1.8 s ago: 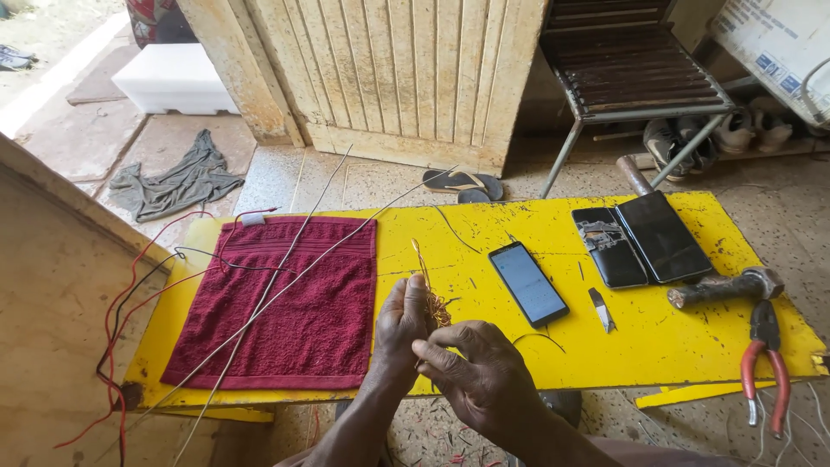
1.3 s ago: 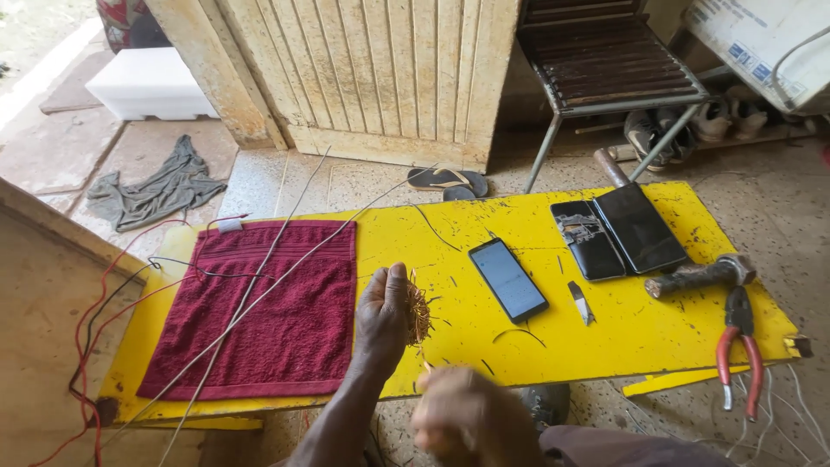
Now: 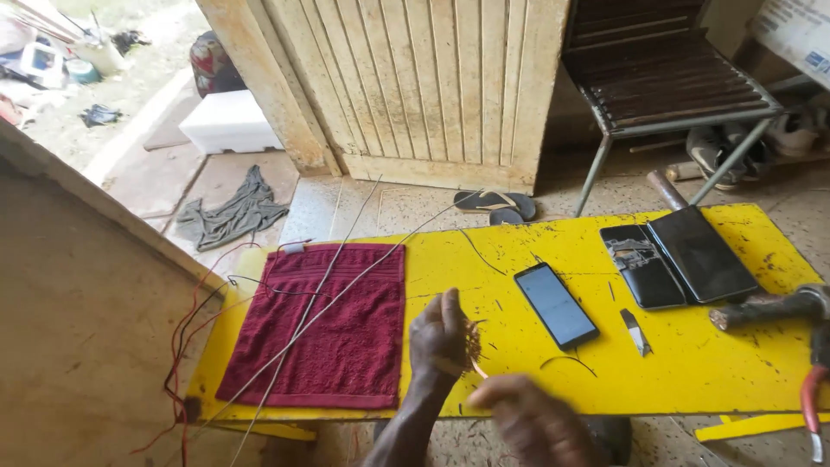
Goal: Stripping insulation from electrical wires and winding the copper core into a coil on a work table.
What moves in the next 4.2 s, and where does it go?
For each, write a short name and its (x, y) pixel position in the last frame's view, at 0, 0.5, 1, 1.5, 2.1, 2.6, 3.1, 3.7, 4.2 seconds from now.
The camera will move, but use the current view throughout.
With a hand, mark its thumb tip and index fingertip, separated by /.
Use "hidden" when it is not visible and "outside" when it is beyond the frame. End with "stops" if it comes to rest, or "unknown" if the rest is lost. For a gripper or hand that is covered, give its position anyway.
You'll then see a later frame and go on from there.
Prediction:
copper wire coil: (469, 342) (507, 381) (465, 358) (471, 373) (487, 375) (482, 360) (497, 377) (480, 347) (477, 340)
left hand: (453, 297)/(461, 329) (509, 335)/(509, 361) (454, 316)/(464, 338) (468, 325)/(463, 354) (478, 321)/(494, 357) (478, 313)/(473, 341) (496, 326)/(498, 353) (465, 306)/(470, 330) (459, 305)/(468, 328)
right hand: (496, 414)/(475, 406) (596, 312)/(579, 295) (557, 356)/(534, 355) (544, 378)/(521, 380) (501, 382)/(492, 384) (562, 313)/(538, 313) (550, 302)/(511, 327) (491, 378)/(482, 345) (469, 389)/(456, 385)

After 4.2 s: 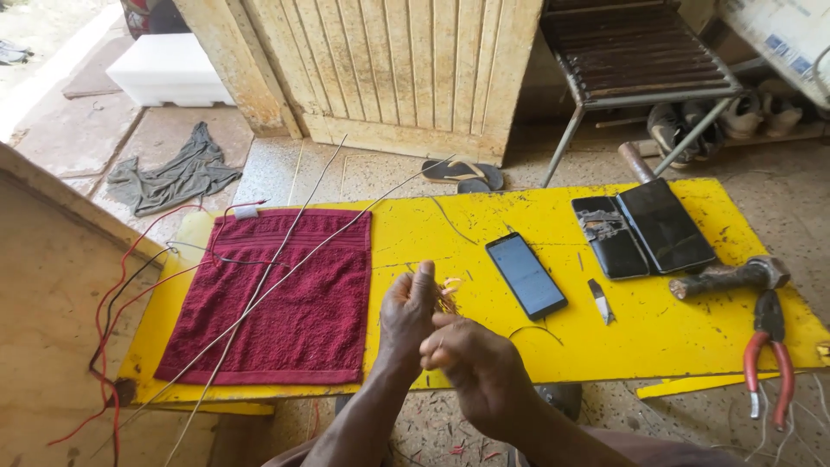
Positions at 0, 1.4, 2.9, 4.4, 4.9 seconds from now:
copper wire coil: (445, 302) (529, 401) (480, 343) (489, 342) (485, 349)
left hand: (425, 266)/(435, 291) (545, 354)/(517, 387) (464, 289)/(459, 319) (475, 287)/(464, 319) (472, 292)/(463, 321)
right hand: (437, 354)/(423, 349) (608, 260)/(583, 262) (520, 309)/(494, 306) (518, 303)/(494, 318) (493, 312)/(481, 304)

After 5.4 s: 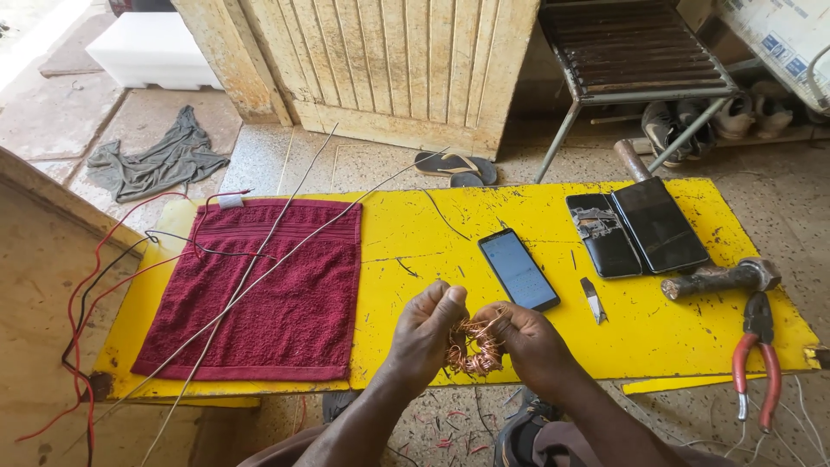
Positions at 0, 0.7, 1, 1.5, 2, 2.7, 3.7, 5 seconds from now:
copper wire coil: (475, 348) (484, 345) (482, 353) (458, 327) (441, 309) (464, 336) (474, 386) (453, 329)
left hand: (460, 293)/(463, 319) (471, 297)/(473, 317) (484, 310)/(498, 320) (467, 284)/(469, 294) (443, 268)/(436, 299) (485, 299)/(472, 305) (497, 353)/(485, 374) (462, 317)/(474, 335)
right hand: (490, 308)/(474, 323) (482, 313)/(467, 324) (477, 337)/(459, 355) (490, 339)/(480, 312) (458, 367)/(452, 351) (492, 310)/(464, 311) (520, 300)/(506, 275) (485, 361)/(488, 323)

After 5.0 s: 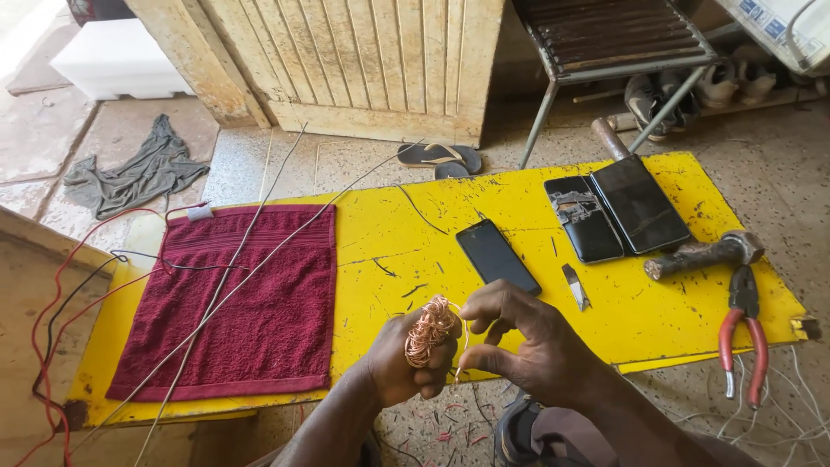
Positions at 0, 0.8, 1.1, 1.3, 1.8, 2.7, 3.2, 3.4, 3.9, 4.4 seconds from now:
copper wire coil: (432, 331) (432, 335) (416, 335) (431, 349) (427, 331) (428, 280) (436, 289) (445, 308) (456, 330) (446, 337)
left hand: (443, 317)/(456, 334) (418, 286)/(457, 340) (398, 278)/(450, 332) (406, 275)/(454, 348) (412, 280)/(466, 331) (418, 291)/(431, 298) (431, 289)/(428, 289) (443, 301)/(438, 298) (458, 325)/(464, 316) (446, 328)/(455, 307)
right hand: (464, 364)/(466, 323) (446, 353)/(471, 343) (462, 361)/(455, 330) (481, 364)/(465, 344) (468, 346)/(472, 332) (457, 308)/(463, 306) (438, 344)/(430, 327) (475, 305)/(477, 272) (475, 324)/(458, 310) (457, 338)/(452, 334)

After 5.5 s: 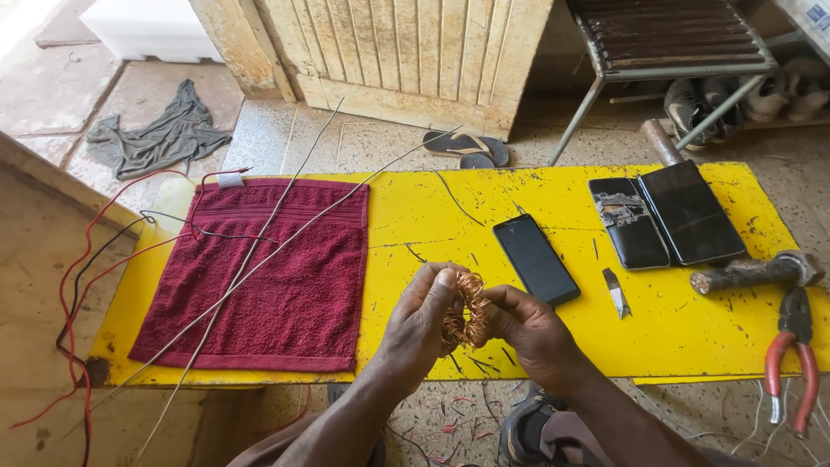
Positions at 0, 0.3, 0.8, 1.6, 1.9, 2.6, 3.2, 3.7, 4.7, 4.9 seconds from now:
copper wire coil: (464, 309) (468, 316) (455, 314) (440, 292) (443, 300) (457, 306) (474, 305) (458, 305) (477, 273) (480, 271)
left hand: (447, 274)/(468, 282) (452, 275)/(466, 292) (446, 261)/(453, 291) (415, 245)/(421, 277) (424, 245)/(423, 284) (438, 257)/(439, 295) (466, 266)/(454, 288) (437, 254)/(440, 286) (438, 261)/(460, 249) (453, 272)/(470, 257)
right hand: (485, 311)/(467, 301) (487, 309)/(460, 296) (463, 332)/(456, 323) (446, 340)/(440, 354) (447, 370)/(435, 341) (455, 343)/(483, 271) (464, 328)/(455, 293) (458, 344)/(463, 274) (499, 287)/(489, 259) (501, 286)/(490, 255)

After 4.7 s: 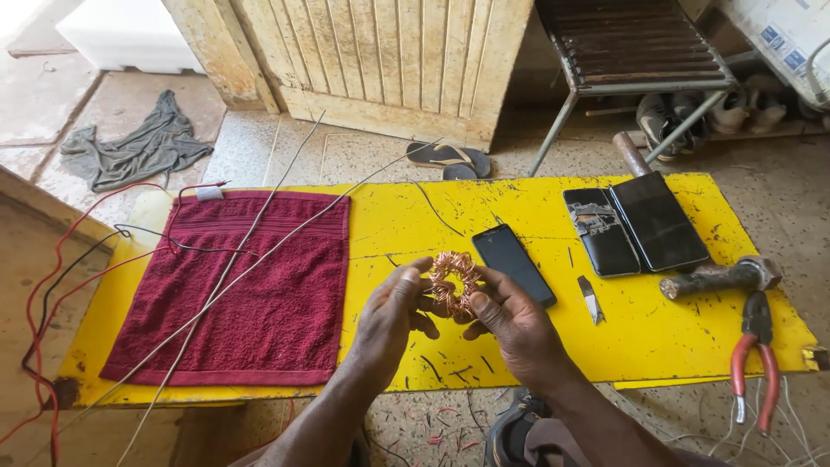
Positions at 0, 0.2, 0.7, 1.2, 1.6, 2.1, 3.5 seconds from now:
copper wire coil: (454, 284) (457, 282) (463, 288) (469, 288) (470, 289) (474, 282) (672, 218)
left hand: (415, 273)/(438, 261) (430, 284)/(448, 268) (431, 288)/(448, 278) (447, 299)/(465, 280) (448, 298)/(458, 282) (448, 291)/(445, 261) (434, 296)/(435, 276)
right hand: (476, 298)/(467, 270) (477, 297)/(468, 266) (480, 297)/(461, 274) (494, 290)/(474, 273) (495, 289)/(461, 293) (478, 302)/(466, 293) (678, 221)/(671, 220)

